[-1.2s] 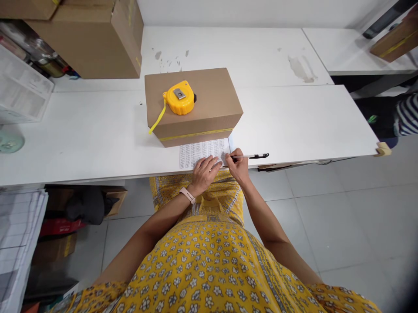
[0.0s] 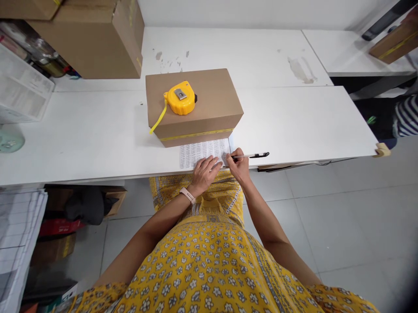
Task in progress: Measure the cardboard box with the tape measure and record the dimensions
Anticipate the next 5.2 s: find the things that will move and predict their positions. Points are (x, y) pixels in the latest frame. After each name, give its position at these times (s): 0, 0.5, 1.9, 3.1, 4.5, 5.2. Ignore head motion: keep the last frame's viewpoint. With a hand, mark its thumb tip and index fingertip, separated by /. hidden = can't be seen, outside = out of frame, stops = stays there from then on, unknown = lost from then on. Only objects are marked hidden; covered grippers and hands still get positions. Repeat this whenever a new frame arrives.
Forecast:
yellow tape measure: (182, 98) (182, 98) (182, 98) (182, 98) (182, 98) (211, 169)
left hand: (217, 169)/(222, 164) (217, 169)/(222, 164) (217, 169)/(222, 164) (221, 168)/(225, 162) (198, 134)/(194, 120) (215, 174)/(208, 154)
right hand: (227, 154)/(232, 160) (227, 154)/(232, 159) (231, 153)/(236, 156) (233, 152)/(238, 157) (255, 144)/(250, 131) (234, 156)/(216, 163)

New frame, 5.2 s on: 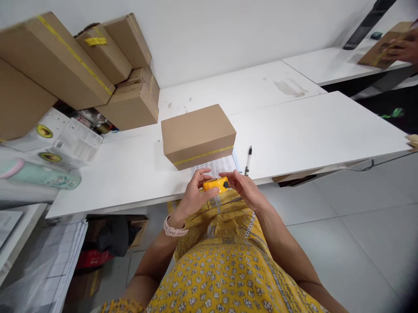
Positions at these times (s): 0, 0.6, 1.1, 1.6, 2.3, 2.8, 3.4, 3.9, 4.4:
yellow tape measure: (216, 185) (139, 143) (150, 138) (154, 147) (201, 160) (208, 159) (205, 167) (154, 156) (178, 161)
cardboard box with yellow tape: (199, 136) (199, 136) (199, 136) (199, 136) (199, 136) (199, 136) (199, 136) (191, 138) (188, 124)
left hand: (218, 189)/(211, 172) (132, 135)/(138, 138) (143, 131)/(148, 133) (150, 147)/(153, 143) (193, 146)/(203, 152) (201, 148)/(208, 153) (207, 164)/(205, 159) (153, 156)/(150, 151) (178, 162)/(175, 151)
right hand: (232, 170)/(220, 180) (232, 110)/(240, 115) (220, 116)/(224, 122) (222, 111)/(227, 118) (201, 102)/(198, 100) (193, 112)/(191, 114) (201, 98)/(198, 97) (219, 118)/(216, 117) (203, 94)/(201, 101)

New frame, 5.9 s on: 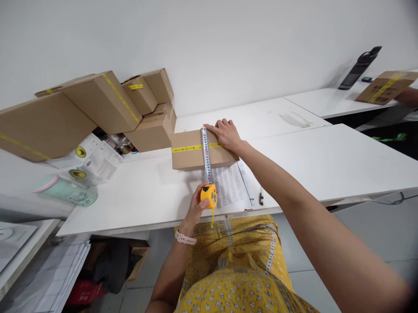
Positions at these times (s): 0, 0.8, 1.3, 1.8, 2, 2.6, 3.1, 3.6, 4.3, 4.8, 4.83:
yellow tape measure: (208, 196) (216, 213) (224, 231) (225, 242) (202, 201) (193, 160) stops
cardboard box with yellow tape: (204, 149) (203, 164) (209, 160) stops
black and white pen: (261, 196) (261, 196) (261, 196) (261, 196) (261, 196) (272, 192) (268, 198) (252, 193) (254, 188) stops
left hand: (208, 201)/(207, 185) (220, 225)/(215, 202) (227, 248)/(224, 216) (229, 260)/(217, 216) (208, 215)/(194, 186) (212, 189)/(212, 182) (237, 219)/(236, 200) (237, 214)/(238, 199) unknown
right hand: (216, 131)/(204, 126) (216, 172)/(216, 160) (255, 157)/(245, 154) (240, 224)/(241, 229) (270, 190)/(270, 192) (273, 187)/(268, 179) (273, 190)/(260, 190) (245, 189)/(246, 188) (242, 191)/(248, 196) stops

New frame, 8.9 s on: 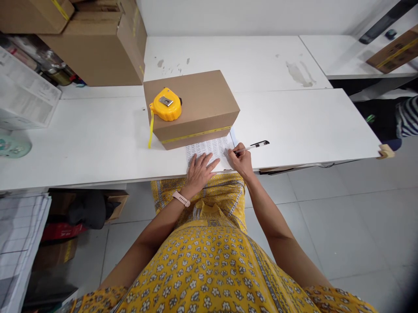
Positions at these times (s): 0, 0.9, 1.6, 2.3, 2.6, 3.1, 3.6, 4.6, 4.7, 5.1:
yellow tape measure: (167, 104) (167, 104) (167, 104) (167, 104) (169, 105) (209, 120) (122, 108) (129, 109) (131, 109) (131, 103)
black and white pen: (251, 146) (254, 146) (252, 147) (258, 168) stops
right hand: (228, 150)/(234, 155) (230, 150)/(235, 154) (230, 150)/(235, 155) (262, 146)/(258, 131) (262, 142)/(260, 134) (237, 99)/(218, 110) (260, 78)/(265, 80) (220, 88)/(224, 91) unknown

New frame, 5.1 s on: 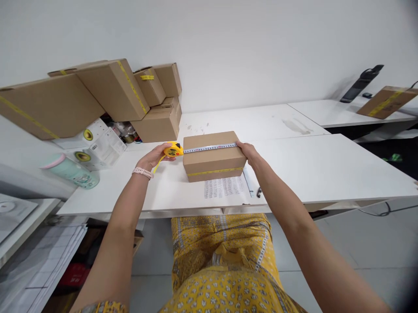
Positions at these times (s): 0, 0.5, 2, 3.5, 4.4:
yellow tape measure: (174, 150) (174, 149) (224, 181) (174, 163) (223, 198)
cardboard box with yellow tape: (214, 156) (214, 156) (214, 156) (214, 158) (214, 148)
left hand: (173, 145)/(178, 146) (175, 143)/(178, 145) (228, 170)/(227, 174) (175, 159)/(174, 158) (228, 197)/(222, 187)
right hand: (235, 142)/(236, 146) (236, 142)/(236, 146) (217, 137)/(214, 134) (236, 138)/(236, 136) (230, 128)/(218, 125)

